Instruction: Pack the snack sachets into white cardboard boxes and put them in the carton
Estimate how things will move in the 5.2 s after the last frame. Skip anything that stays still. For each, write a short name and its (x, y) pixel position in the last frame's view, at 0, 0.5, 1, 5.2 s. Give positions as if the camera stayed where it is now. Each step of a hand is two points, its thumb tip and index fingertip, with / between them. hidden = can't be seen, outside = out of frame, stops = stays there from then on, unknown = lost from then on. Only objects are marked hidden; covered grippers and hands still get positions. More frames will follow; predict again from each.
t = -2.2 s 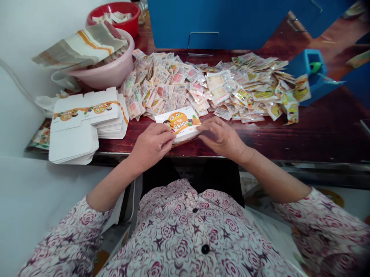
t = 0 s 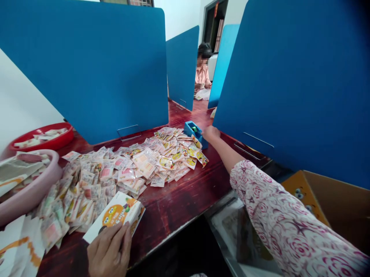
left hand: (124, 229)/(130, 225) (126, 227)/(127, 225) (126, 225)/(126, 223) outside
right hand: (199, 133)/(203, 133) (208, 136)/(207, 138) (206, 136)/(207, 141) unknown

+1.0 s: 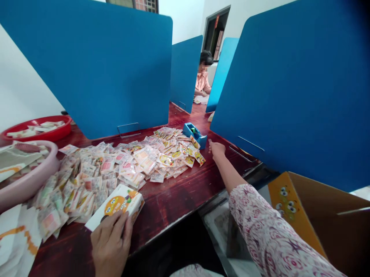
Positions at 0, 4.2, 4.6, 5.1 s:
left hand: (127, 215)/(128, 212) outside outside outside

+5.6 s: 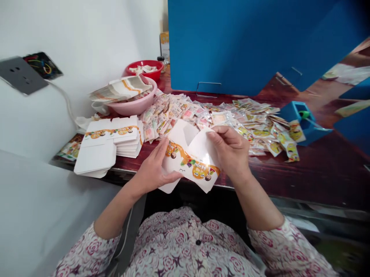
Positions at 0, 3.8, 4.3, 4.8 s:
white printed cardboard box: (190, 156) (198, 161) (196, 163) (197, 166)
left hand: (180, 173)/(171, 138) (198, 180)/(198, 168) (196, 175)/(198, 166) (192, 176)/(175, 142)

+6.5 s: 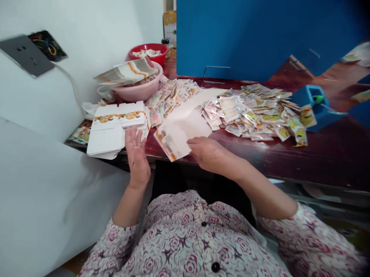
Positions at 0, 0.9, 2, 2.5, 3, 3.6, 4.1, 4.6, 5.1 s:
white printed cardboard box: hidden (137, 137) (145, 130) (153, 125) stops
stack of snack sachets: hidden hidden hidden (208, 120) (196, 143) (196, 151) (196, 153) (194, 154) (192, 150)
left hand: (137, 149)/(131, 128) (122, 139)/(119, 133) (131, 130)/(128, 125) (168, 142)/(159, 124) (193, 149)/(194, 151) (192, 153)/(192, 153) (190, 154)/(192, 153) (185, 156)/(194, 155) (183, 155)/(190, 154)

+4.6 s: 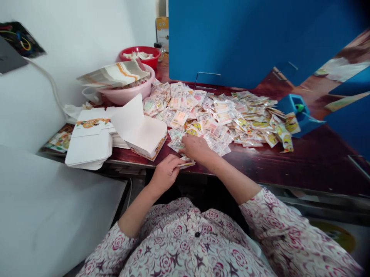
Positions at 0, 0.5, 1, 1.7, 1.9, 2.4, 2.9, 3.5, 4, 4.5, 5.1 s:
left hand: (178, 165)/(186, 163) (175, 163)/(182, 162) (176, 161)/(183, 155) (178, 159)/(178, 139) (182, 161)/(182, 142) (184, 162)/(184, 145) (185, 163)/(186, 158) (185, 164)/(187, 163) (185, 163)/(187, 154) (184, 164)/(186, 161) (184, 163)/(186, 158)
right hand: (180, 150)/(183, 144) (187, 152)/(177, 147) (173, 134)/(177, 131) (186, 150)/(186, 159) (192, 146)/(185, 145) (203, 134)/(198, 131) (185, 134)/(186, 125) (192, 151)/(188, 154) (201, 135)/(195, 136) (184, 152)/(188, 161) (193, 131)/(189, 128)

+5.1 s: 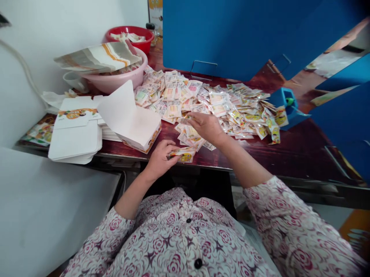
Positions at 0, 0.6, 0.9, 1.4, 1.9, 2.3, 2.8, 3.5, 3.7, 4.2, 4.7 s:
left hand: (178, 155)/(180, 151) (179, 157)/(180, 141) (178, 157)/(182, 148) (178, 158)/(182, 142) (179, 158)/(176, 135) (179, 159)/(183, 139) (179, 159)/(179, 137) (180, 158)/(183, 139) (180, 158)/(182, 137) stops
right hand: (188, 123)/(184, 120) (188, 131)/(192, 127) (190, 131)/(185, 132) (191, 135)/(191, 134) (186, 137)/(187, 141) (189, 136)/(188, 137) (185, 137)/(187, 140) (183, 134)/(189, 133) (187, 130)/(185, 129) (195, 138)/(189, 136) (188, 133)/(191, 137)

